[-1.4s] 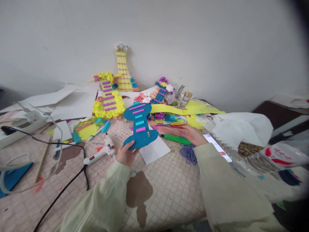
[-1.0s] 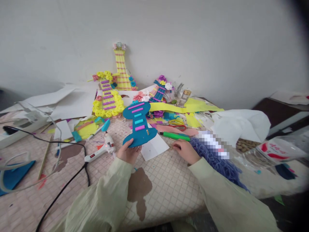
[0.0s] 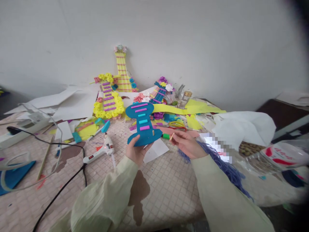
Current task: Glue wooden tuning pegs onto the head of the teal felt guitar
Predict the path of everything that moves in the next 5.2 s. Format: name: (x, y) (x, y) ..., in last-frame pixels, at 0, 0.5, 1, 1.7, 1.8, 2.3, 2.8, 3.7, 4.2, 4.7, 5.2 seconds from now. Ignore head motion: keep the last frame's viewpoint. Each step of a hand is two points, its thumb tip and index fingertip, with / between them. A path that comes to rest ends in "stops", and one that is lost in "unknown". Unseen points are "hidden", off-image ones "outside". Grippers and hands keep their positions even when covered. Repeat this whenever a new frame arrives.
teal felt guitar: (143, 123) (145, 122) (140, 116) (139, 106) (139, 106) (145, 106) (145, 106) (155, 106) (140, 104) (141, 105) (140, 119)
small wooden peg: (171, 137) (152, 138) (153, 142) (151, 141) stops
left hand: (141, 135)/(141, 134) (148, 144)/(144, 140) (145, 142)/(138, 136) (146, 142)/(144, 142) (146, 143)/(144, 142) (145, 144)/(145, 141) (145, 144)/(144, 140) (147, 146)/(148, 141) (146, 144)/(145, 149) (146, 145)/(146, 147) (147, 141)/(146, 138)
right hand: (173, 135)/(171, 138) (156, 139)/(153, 139) (156, 144)/(155, 143) (156, 144)/(152, 141) (155, 144)/(151, 142) (153, 144)/(150, 143) (151, 144)/(148, 145) (151, 141)/(150, 144) (150, 144)/(149, 143) (152, 145)/(149, 143) (157, 145)/(155, 143)

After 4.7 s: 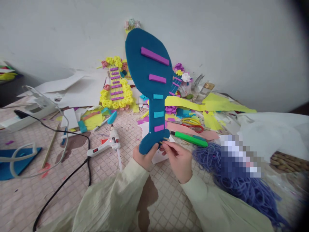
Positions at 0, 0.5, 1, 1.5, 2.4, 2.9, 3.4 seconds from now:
teal felt guitar: (156, 96) (153, 113) (154, 117) (154, 118) (152, 125) (149, 130) (149, 130)
white hot glue gun: (108, 143) (108, 143) (108, 143) (108, 143) (108, 143) (107, 144) (138, 177)
small wooden peg: (161, 142) (162, 140) (161, 140) (159, 139) (155, 145) (156, 153) hidden
small wooden peg: (166, 139) (168, 137) (167, 137) (166, 137) (161, 144) (162, 150) hidden
left hand: (157, 144)/(156, 147) (159, 141)/(157, 137) (159, 142)/(155, 138) (156, 143)/(153, 138) (137, 172)/(144, 169) (99, 154)/(99, 148) (129, 216)/(125, 192)
right hand: (165, 146)/(161, 143) (171, 147)/(169, 144) (169, 147)/(165, 144) (172, 139)/(171, 133) (166, 144)/(166, 139) (183, 169)/(187, 185) outside/(129, 193)

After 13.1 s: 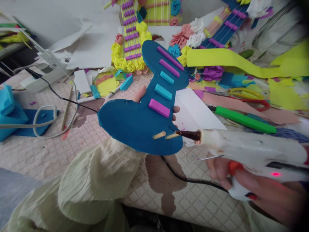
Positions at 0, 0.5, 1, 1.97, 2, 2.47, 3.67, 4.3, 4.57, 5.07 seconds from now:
teal felt guitar: hidden hidden (140, 68) (143, 78) (144, 79) hidden (137, 71) (133, 72) (133, 65) (141, 60)
white hot glue gun: (253, 155) (243, 117) (216, 115) hidden hidden hidden hidden hidden hidden hidden
small wooden peg: hidden hidden (154, 120) (172, 128) (172, 128) (169, 130) hidden hidden hidden hidden
right hand: (236, 174)/(221, 180) (229, 116)/(220, 114) (205, 116)/(202, 118) (189, 130)/(175, 125) (188, 129)/(174, 126) (185, 132)/(177, 125) (214, 118)/(214, 122) (194, 124)/(200, 131) (203, 122)/(206, 132) (205, 122)/(209, 133)

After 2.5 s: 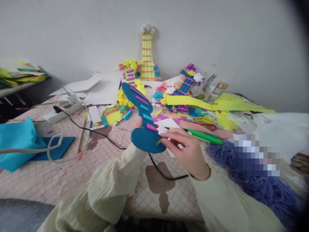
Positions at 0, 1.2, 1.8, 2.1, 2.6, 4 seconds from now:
teal felt guitar: hidden (143, 117) (141, 116) (141, 114) (145, 112) (144, 109)
right hand: (164, 141)/(161, 139) (175, 136)/(177, 137) (170, 139)/(174, 143) (174, 138)/(176, 143) (175, 138)/(178, 144) (182, 135)/(181, 143)

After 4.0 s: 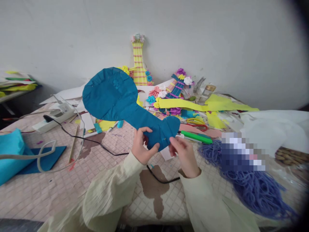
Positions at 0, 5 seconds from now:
teal felt guitar: (135, 115) (124, 112)
left hand: (158, 144)/(150, 132) (145, 132)/(141, 128)
right hand: (172, 137)/(172, 146) (184, 147)/(183, 144)

